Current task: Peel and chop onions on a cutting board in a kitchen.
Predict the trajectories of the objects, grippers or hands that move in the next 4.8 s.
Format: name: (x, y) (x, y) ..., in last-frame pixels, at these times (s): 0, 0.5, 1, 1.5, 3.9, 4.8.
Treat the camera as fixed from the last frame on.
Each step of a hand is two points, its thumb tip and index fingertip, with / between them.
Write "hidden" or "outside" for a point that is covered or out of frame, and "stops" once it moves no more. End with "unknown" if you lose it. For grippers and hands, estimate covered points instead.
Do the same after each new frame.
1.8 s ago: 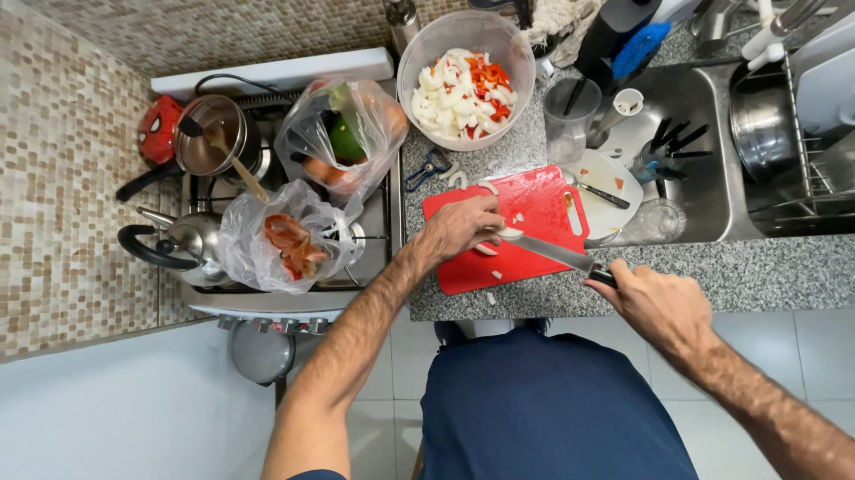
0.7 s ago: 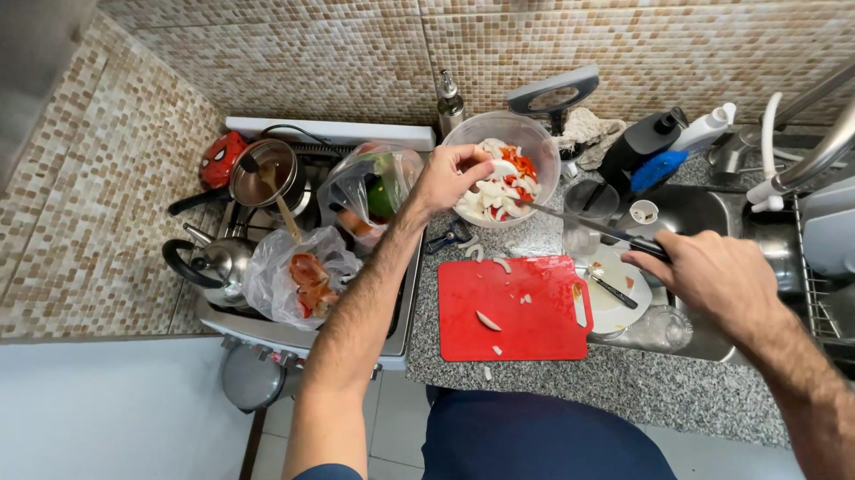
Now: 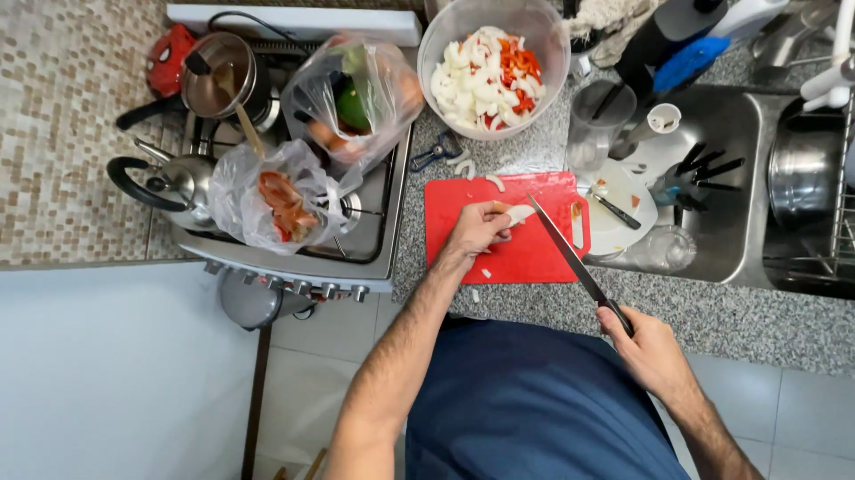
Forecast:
large black-handled kitchen knife: (581, 271) (557, 288) (553, 286) (547, 282) (598, 327) (623, 295)
left hand: (507, 221)/(513, 213) (508, 236)/(506, 225) (507, 233)/(506, 229) (505, 231)/(506, 229) (509, 209)/(513, 196) (501, 134)/(519, 123)
right hand: (603, 315)/(607, 338) (578, 326)/(584, 349) (572, 322)/(583, 343) (566, 314)/(586, 339) (596, 354)/(605, 372) (638, 344)/(645, 366)

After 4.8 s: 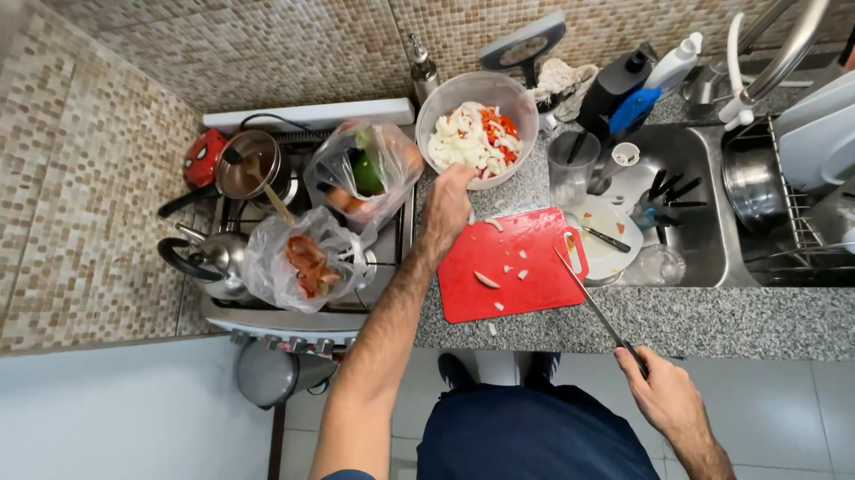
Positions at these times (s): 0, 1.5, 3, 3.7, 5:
large black-handled kitchen knife: (598, 311) (602, 310) (608, 304) (563, 314) (532, 331)
onion scrap sliver: (486, 280) (486, 280) (486, 280) (486, 280) (470, 312)
left hand: (463, 182)/(476, 171) (451, 140)/(438, 104) (487, 223)/(488, 226) (477, 335)/(476, 322) (486, 320)/(479, 295)
right hand: (621, 355)/(634, 377) (623, 345)/(637, 355) (632, 347)/(641, 359) (596, 337)/(602, 368) (557, 344)/(558, 375)

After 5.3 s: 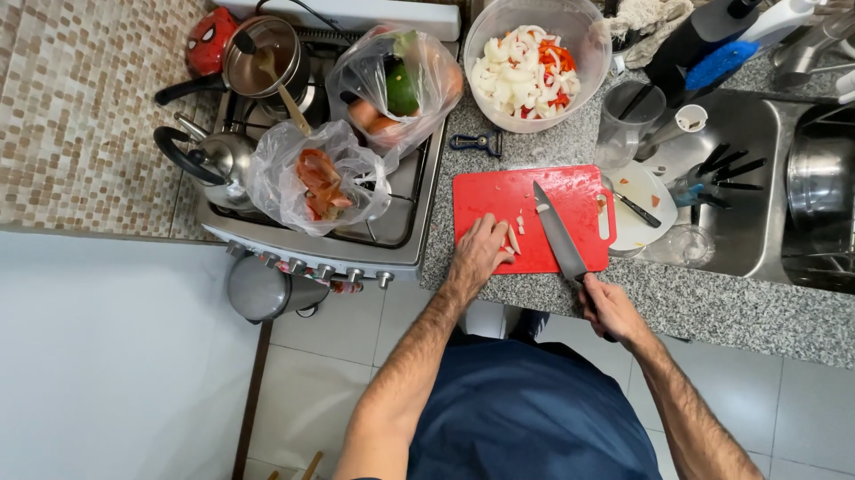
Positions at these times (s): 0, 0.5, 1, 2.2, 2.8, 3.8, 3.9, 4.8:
large black-handled kitchen knife: (569, 260) (544, 272) (540, 275) (355, 195) (556, 263) (408, 234) (383, 220) (597, 254)
onion scrap sliver: (513, 240) (514, 233) (512, 231) hidden (313, 187) stops
left hand: (514, 258)/(506, 227) (514, 243)/(508, 230) (508, 238)/(506, 223) (298, 184)/(294, 161) (463, 217)/(464, 217) (351, 196)/(355, 193) (306, 183)/(310, 180) (372, 122)/(378, 113)
right hand: (591, 272)/(587, 305) (570, 291)/(570, 323) (565, 291)/(563, 322) (375, 211)/(396, 237) (576, 286)/(565, 319) (442, 261)/(453, 290) (410, 244)/(421, 268) (614, 301)/(595, 316)

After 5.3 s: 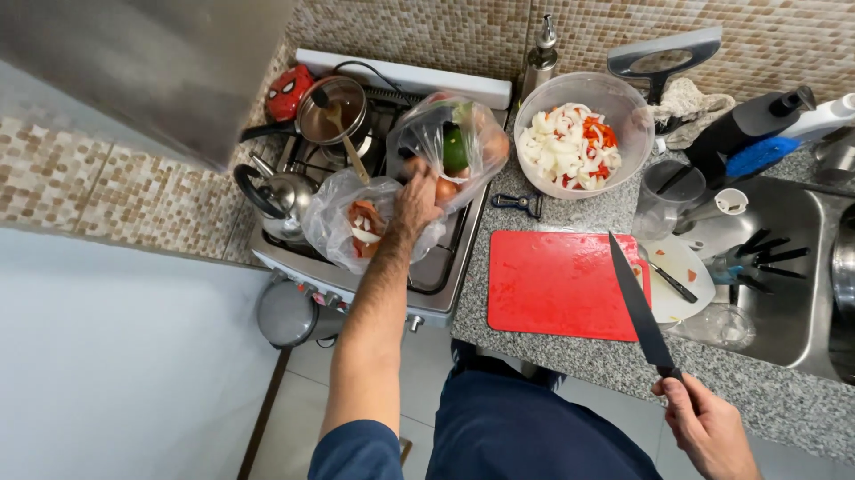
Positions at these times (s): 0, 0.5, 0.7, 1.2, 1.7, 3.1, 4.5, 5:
large black-handled kitchen knife: (648, 329) (622, 309) (622, 306) (599, 321) (601, 323) (632, 336) (601, 321) (597, 316)
clear plastic bag of vegetables: (448, 147) (482, 149) hidden hidden hidden (453, 147) stops
left hand: (442, 214)/(432, 156) (417, 147)/(393, 127) (412, 149)/(391, 127) (416, 150)/(403, 127) (411, 168)/(405, 146) (581, 291)/(533, 276) (562, 320)/(556, 274) (563, 325)/(555, 276)
right hand: (670, 384)/(654, 395) (635, 361)/(619, 373) (635, 361)/(617, 373) (606, 372)/(589, 380) (612, 372)/(596, 381) (654, 389)/(649, 402) (618, 365)/(622, 386) (608, 347)/(615, 366)

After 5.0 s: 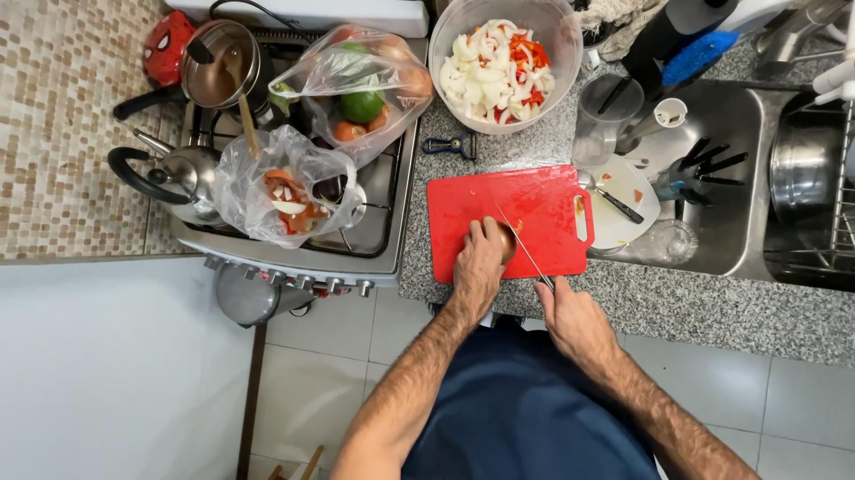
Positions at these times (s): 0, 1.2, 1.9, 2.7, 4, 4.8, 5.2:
large black-handled kitchen knife: (529, 257) (528, 257) (509, 233) (477, 237) (537, 228) (548, 254) (549, 259)
brown onion: (496, 241) (477, 251) (436, 230) (408, 233) (461, 242) (475, 244) (477, 245)
round onion end: hidden hidden (476, 220) (502, 239) hidden hidden hidden
left hand: (502, 268)/(487, 221) (491, 275)/(474, 224) (455, 261)/(436, 199) (434, 271)/(409, 198) (455, 268)/(466, 221) (460, 264)/(486, 227) (468, 273)/(489, 228)
right hand: (541, 287)/(551, 303) (561, 290)/(568, 313) (519, 254)/(541, 238) (475, 239)/(482, 247) (570, 258)/(581, 250) (581, 270)/(605, 259) (574, 274)/(596, 259)

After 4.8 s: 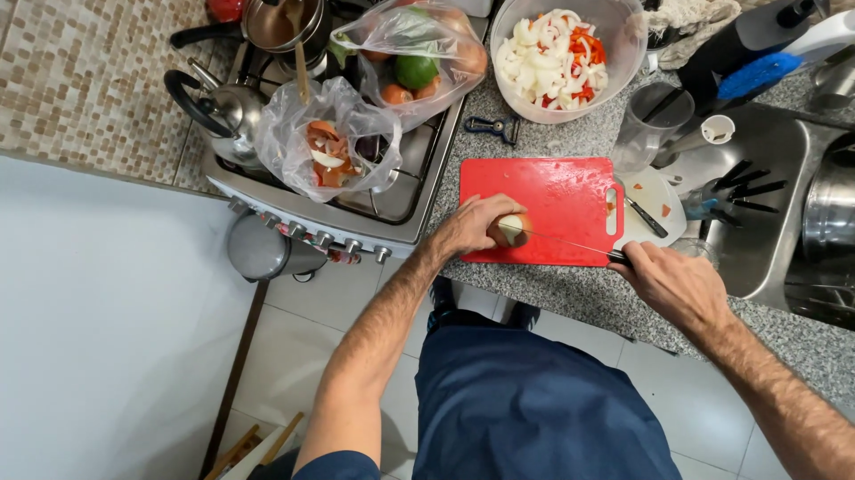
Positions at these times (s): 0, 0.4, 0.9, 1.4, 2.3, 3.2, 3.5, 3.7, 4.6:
large black-handled kitchen knife: (584, 247) (584, 252) (572, 253) (558, 243) (549, 242) (639, 286) (626, 276) (628, 271) (637, 279)
brown onion: (509, 228) (510, 230) (512, 232) (510, 222) (510, 231) (503, 225) (503, 230) (498, 234) (456, 240)
onion half: hidden hidden hidden hidden hidden (510, 208) (533, 182) stops
brown onion skin piece: hidden hidden hidden hidden hidden (532, 247) (532, 247) (532, 247) (511, 229)
left hand: (490, 246)/(523, 213) (495, 257)/(525, 215) (497, 256)/(526, 215) (491, 248)/(511, 217) (509, 252)/(523, 208) (516, 253)/(518, 178) (511, 253)/(509, 186) (502, 254)/(501, 206) (466, 265)/(459, 217)
right hand: (615, 266)/(642, 260) (608, 269)/(633, 258) (605, 266)/(624, 250) (598, 253)/(609, 250) (573, 260)/(586, 256) (672, 320)/(691, 309) (646, 309)/(674, 311) (647, 303)/(675, 301) (518, 226)/(525, 217)

